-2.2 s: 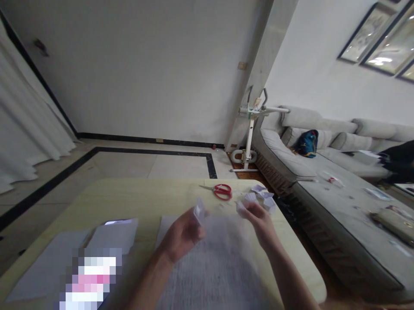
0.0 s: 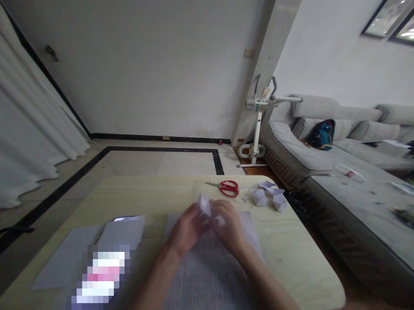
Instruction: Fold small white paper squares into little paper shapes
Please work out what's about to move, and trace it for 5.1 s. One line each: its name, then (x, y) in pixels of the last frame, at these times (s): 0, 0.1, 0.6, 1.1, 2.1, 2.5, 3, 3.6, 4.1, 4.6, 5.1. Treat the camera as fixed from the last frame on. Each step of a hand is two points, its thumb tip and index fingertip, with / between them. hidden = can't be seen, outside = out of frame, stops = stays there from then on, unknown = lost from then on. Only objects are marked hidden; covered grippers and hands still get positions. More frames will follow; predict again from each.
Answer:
small folded white paper shape: (204, 205) (204, 205) (209, 206) (206, 206) (207, 206) (206, 206) (207, 208) (209, 208) (210, 212) (210, 214) (213, 211)
small folded white paper shape: (219, 220) (219, 217) (222, 214) (216, 203) (213, 207) (212, 210) (213, 211) (219, 215) (213, 214) (212, 216) (214, 213)
left hand: (201, 206)/(207, 202) (201, 206)/(206, 203) (210, 211)/(213, 208) (207, 209)/(202, 197) (209, 210)/(206, 198) (206, 209)/(204, 198) (207, 210)/(206, 200) (210, 211)/(209, 201) (209, 210)/(209, 200) (207, 209)/(210, 201) (210, 211)/(212, 203)
right hand: (212, 218)/(207, 212) (214, 217)/(209, 210) (214, 210)/(214, 210) (218, 205)/(220, 208) (216, 207)/(214, 209) (215, 211)/(211, 211) (215, 212)/(210, 211) (211, 216)/(209, 214) (215, 210)/(213, 210) (215, 213)/(216, 215) (218, 214)/(214, 203)

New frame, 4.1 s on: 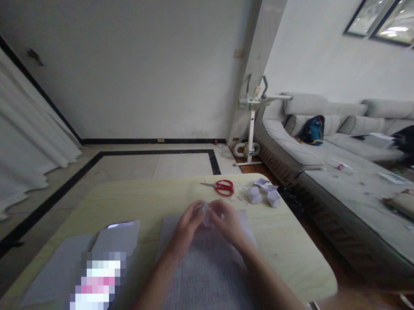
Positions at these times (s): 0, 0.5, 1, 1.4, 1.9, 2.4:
small folded white paper shape: (206, 213) (205, 214) (208, 211) (212, 208) (213, 211) (253, 210)
small folded white paper shape: (208, 214) (207, 216) (209, 213) (213, 209) (214, 211) (255, 211)
left hand: (204, 211)/(204, 201) (202, 209)/(205, 201) (205, 211)/(207, 203) (211, 216)/(213, 207) (212, 219)/(208, 207) (208, 217)/(207, 206)
right hand: (210, 210)/(208, 211) (211, 213)/(212, 214) (213, 214)/(209, 204) (214, 211)/(209, 206) (210, 215)/(214, 214) (250, 214)/(251, 211)

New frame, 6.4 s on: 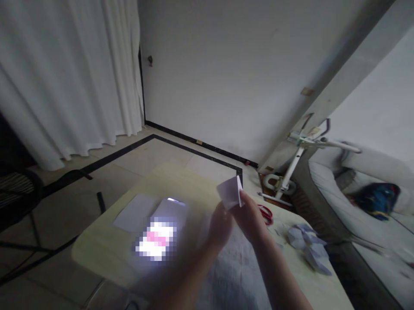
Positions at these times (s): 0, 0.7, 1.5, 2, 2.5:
white paper square: (199, 194) (251, 218) (257, 215) (253, 217) (252, 218)
creased white paper strip: (192, 197) (237, 219) (199, 188) (134, 206) (114, 210)
long white paper sheet: (136, 214) (136, 214) (136, 214) (136, 214) (112, 217)
left hand: (223, 205)/(234, 210) (241, 214)/(236, 222) (189, 188)/(184, 185) (125, 206)/(116, 202) (115, 216)/(101, 217)

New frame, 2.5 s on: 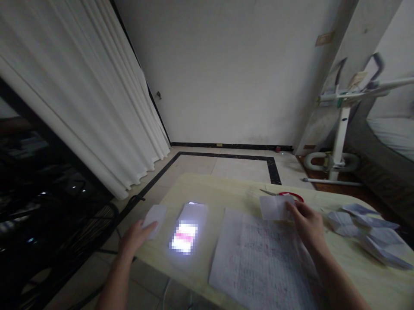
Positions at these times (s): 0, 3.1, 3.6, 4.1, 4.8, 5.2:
white paper square: (275, 208) (297, 261) (285, 270) (272, 279) (267, 295) (276, 243)
creased white paper strip: (155, 219) (211, 187) (213, 189) (211, 191) stops
left hand: (155, 223)/(148, 225) (205, 187)/(209, 179) (207, 185)/(213, 182) (246, 241)/(245, 232) (256, 266)/(251, 273) (262, 227)/(261, 237)
right hand: (288, 203)/(287, 204) (312, 252)/(309, 260) unknown

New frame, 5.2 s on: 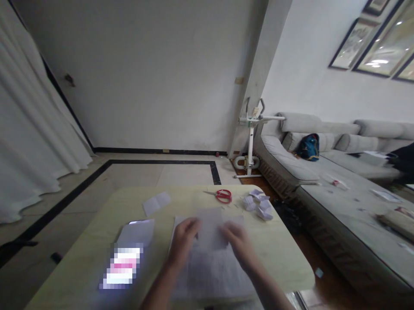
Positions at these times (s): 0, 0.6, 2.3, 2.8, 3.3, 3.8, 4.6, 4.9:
white paper square: (212, 231) (210, 200) (207, 204) (207, 205) (205, 203) (204, 202) (208, 210) (207, 210)
left hand: (202, 222)/(202, 230) (202, 197)/(203, 200) (203, 203)/(202, 206) (203, 204)/(202, 206) unknown
right hand: (220, 225)/(221, 236) (213, 193)/(211, 196) unknown

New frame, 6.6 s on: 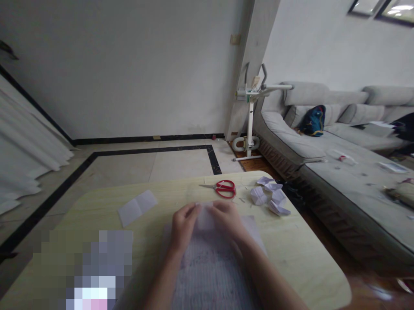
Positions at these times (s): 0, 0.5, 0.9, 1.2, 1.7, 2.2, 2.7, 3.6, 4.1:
left hand: (201, 206)/(202, 209) (202, 206)/(203, 210) (200, 207)/(201, 214) (199, 206)/(199, 217) (201, 207)/(201, 217) (206, 211)/(205, 220) (206, 211)/(205, 220) (202, 208)/(201, 216) (203, 209)/(203, 216)
right hand: (208, 207)/(209, 216) (209, 205)/(209, 214) (210, 206)/(209, 214) (210, 206)/(210, 214) (212, 204)/(214, 212) (215, 202)/(218, 211) (215, 200)/(219, 210) (208, 207)/(212, 217) (209, 206)/(213, 217)

